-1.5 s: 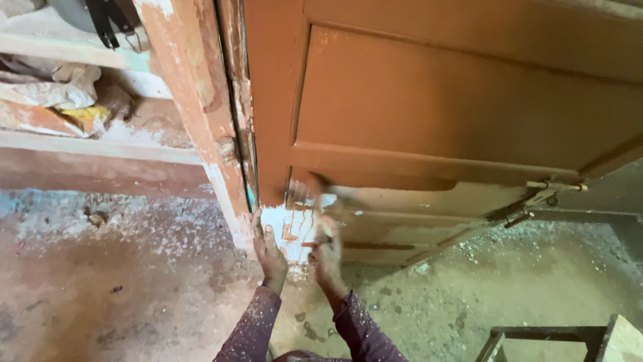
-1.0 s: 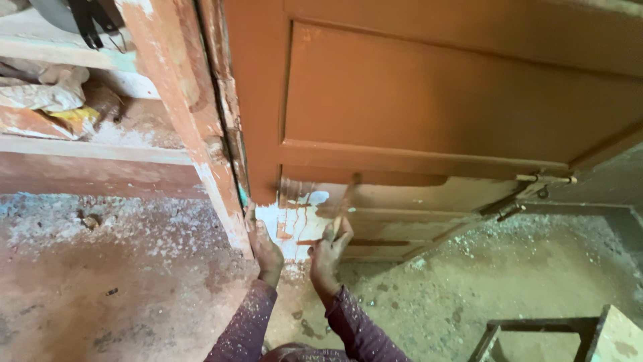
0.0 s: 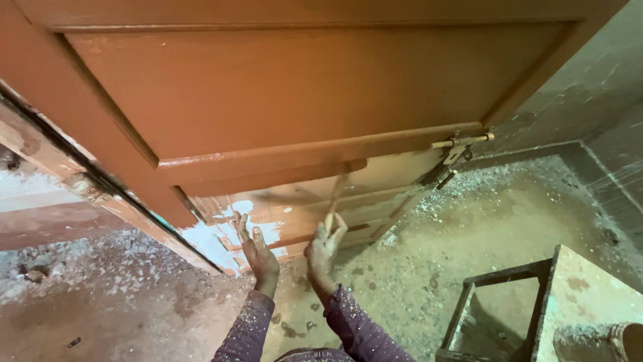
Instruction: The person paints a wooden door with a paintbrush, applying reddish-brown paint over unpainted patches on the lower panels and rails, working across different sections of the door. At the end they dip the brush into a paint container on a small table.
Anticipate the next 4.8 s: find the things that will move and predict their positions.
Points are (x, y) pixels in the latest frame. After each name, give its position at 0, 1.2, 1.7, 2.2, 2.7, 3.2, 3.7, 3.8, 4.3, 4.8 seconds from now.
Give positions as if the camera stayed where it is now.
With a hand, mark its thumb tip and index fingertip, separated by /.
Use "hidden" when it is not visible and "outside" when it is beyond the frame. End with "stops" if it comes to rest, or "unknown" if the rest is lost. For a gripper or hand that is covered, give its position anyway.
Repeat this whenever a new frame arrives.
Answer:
wooden-handled paintbrush: (336, 198) (363, 193) (364, 190) (357, 190) (341, 194) (356, 182) (370, 181) (355, 183) (376, 185) (381, 181)
left hand: (256, 228)/(245, 214) (298, 244)/(281, 229) (270, 236)/(257, 219) (278, 231)/(270, 216) (313, 225)/(303, 207) (334, 217)/(321, 199) (328, 224)/(316, 206) (327, 225)/(316, 208) (318, 225)/(311, 207) (311, 221)/(304, 202)
right hand: (320, 226)/(331, 216) (353, 221)/(361, 212) (353, 214)/(364, 207) (359, 213)/(364, 204) (349, 216)/(350, 206) (356, 208)/(359, 199) (368, 203)/(371, 197) (357, 205)/(360, 195) (372, 209)/(377, 202) (382, 207)/(387, 199)

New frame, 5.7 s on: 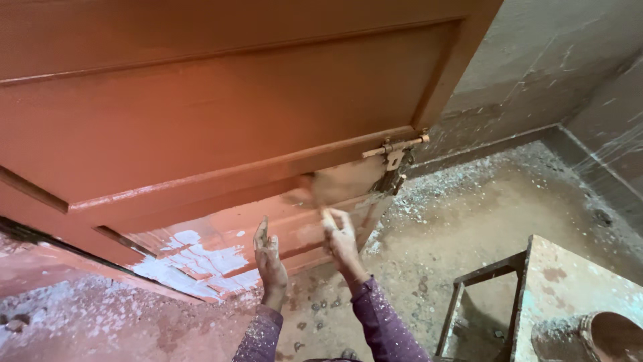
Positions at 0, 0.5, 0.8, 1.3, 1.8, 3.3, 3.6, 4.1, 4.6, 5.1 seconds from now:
wooden-handled paintbrush: (318, 200) (324, 196) (305, 203) (337, 193) (347, 196) (324, 201) (329, 204) (327, 201) (339, 190) (371, 185)
left hand: (274, 237)/(265, 220) (282, 250)/(270, 236) (272, 254)/(259, 239) (264, 243)/(256, 227) (255, 238)/(249, 220) (285, 246)/(274, 233) (270, 265)/(260, 253) (252, 258)/(243, 246) (245, 243)/(237, 227) (260, 233)/(254, 216)
right hand: (326, 218)/(326, 213) (331, 217)/(332, 210) (312, 226)/(314, 215) (337, 207)/(341, 199) (347, 212)/(349, 205) (329, 219)/(329, 212) (349, 224)/(344, 218) (336, 219)/(337, 212) (341, 206)/(342, 201) (367, 204)/(366, 198)

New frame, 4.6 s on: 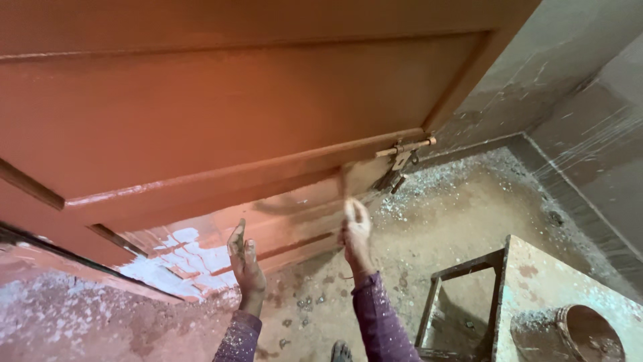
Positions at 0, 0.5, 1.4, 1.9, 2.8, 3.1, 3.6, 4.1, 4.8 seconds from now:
wooden-handled paintbrush: (345, 189) (377, 186) (320, 199) (299, 204) (189, 235) (155, 247) (322, 195) (338, 192) (347, 189)
left hand: (251, 242)/(240, 225) (267, 232)/(259, 214) (296, 234)/(285, 219) (283, 241)/(271, 226) (130, 295)/(111, 281) (112, 296)/(93, 282) (241, 247)/(229, 230) (290, 243)/(278, 224) (311, 236)/(298, 220)
right hand: (347, 206)/(347, 200) (374, 204)/(371, 198) (330, 213)/(324, 208) (310, 222)/(307, 219) (190, 256)/(197, 250) (172, 266)/(176, 254) (329, 210)/(333, 202) (349, 208)/(344, 201) (358, 204)/(354, 199)

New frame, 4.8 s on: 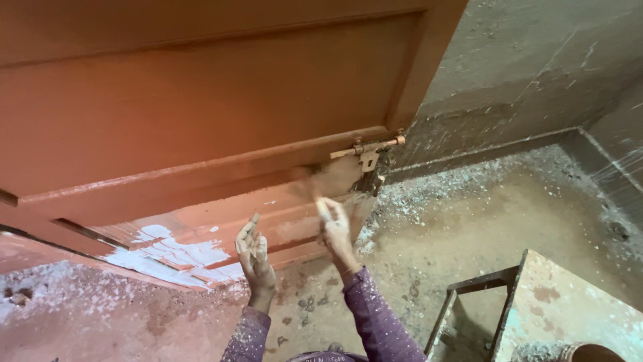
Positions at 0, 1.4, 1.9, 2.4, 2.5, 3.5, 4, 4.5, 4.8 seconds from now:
wooden-handled paintbrush: (313, 191) (344, 188) (311, 200) (276, 202) (291, 203) (144, 237) (170, 229) (245, 214) (281, 204)
left hand: (261, 239)/(252, 222) (243, 246)/(233, 230) (222, 251)/(209, 234) (194, 251)/(180, 237) (187, 251)/(172, 237) (84, 276)/(64, 269) (110, 269)/(93, 261) (177, 255)/(161, 242) (213, 251)/(200, 235)
right hand: (322, 208)/(322, 202) (334, 210)/(343, 207) (301, 222)/(310, 218) (278, 223)/(285, 218) (279, 225)/(288, 220) (156, 258)/(157, 248) (172, 260)/(183, 254) (243, 248)/(253, 236) (281, 230)/(289, 222)

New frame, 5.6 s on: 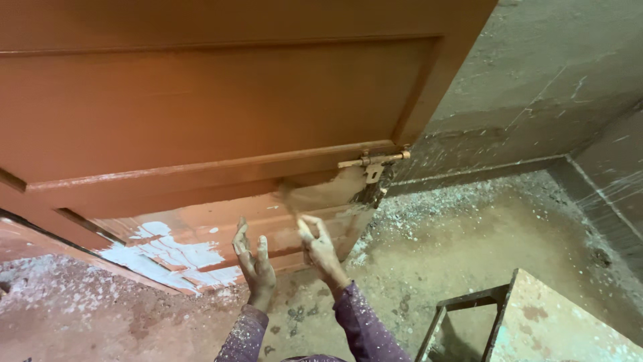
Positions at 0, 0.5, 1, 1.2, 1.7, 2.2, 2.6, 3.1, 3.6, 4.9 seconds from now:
wooden-handled paintbrush: (292, 208) (340, 196) (333, 202) (282, 209) (246, 217) (226, 220) (257, 214) (273, 210) (317, 210) (287, 218)
left hand: (261, 239)/(247, 224) (271, 245)/(256, 232) (270, 245)/(256, 232) (263, 243)/(249, 231) (237, 245)/(222, 228) (183, 245)/(166, 231) (156, 246)/(143, 232) (144, 245)/(131, 233) (183, 244)/(171, 231) (258, 243)/(248, 227)
right hand: (302, 230)/(302, 218) (336, 215)/(340, 208) (328, 220)/(333, 214) (292, 233)/(292, 223) (262, 240)/(262, 232) (228, 246)/(243, 231) (247, 237)/(256, 233) (265, 234)/(271, 230) (310, 233)/(316, 229) (298, 240)/(299, 234)

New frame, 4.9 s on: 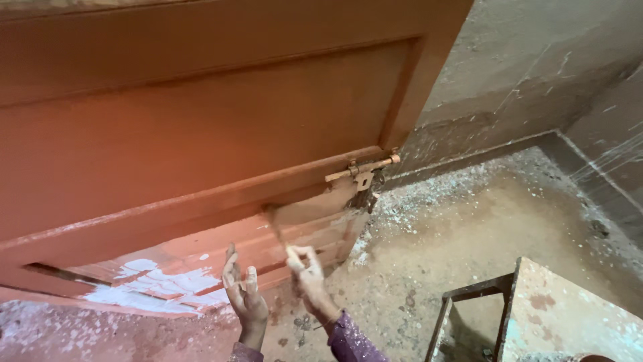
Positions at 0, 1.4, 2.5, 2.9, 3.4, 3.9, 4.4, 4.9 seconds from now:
wooden-handled paintbrush: (279, 236) (281, 229) (225, 239) (209, 246) (252, 234) (279, 225) (335, 210) (356, 209)
left hand: (250, 270)/(237, 254) (137, 308)/(117, 293) (84, 321)/(70, 307) (139, 306)/(125, 289) (189, 289)/(176, 273) (219, 278)/(205, 262) (230, 279)/(217, 264) (234, 280)/(220, 266)
right hand: (292, 259)/(293, 252) (278, 253)/(283, 250) (227, 271)/(231, 258) (225, 274)/(228, 266) (264, 255)/(266, 252) (292, 245)/(293, 238) (336, 230)/(339, 224) (354, 230)/(357, 228)

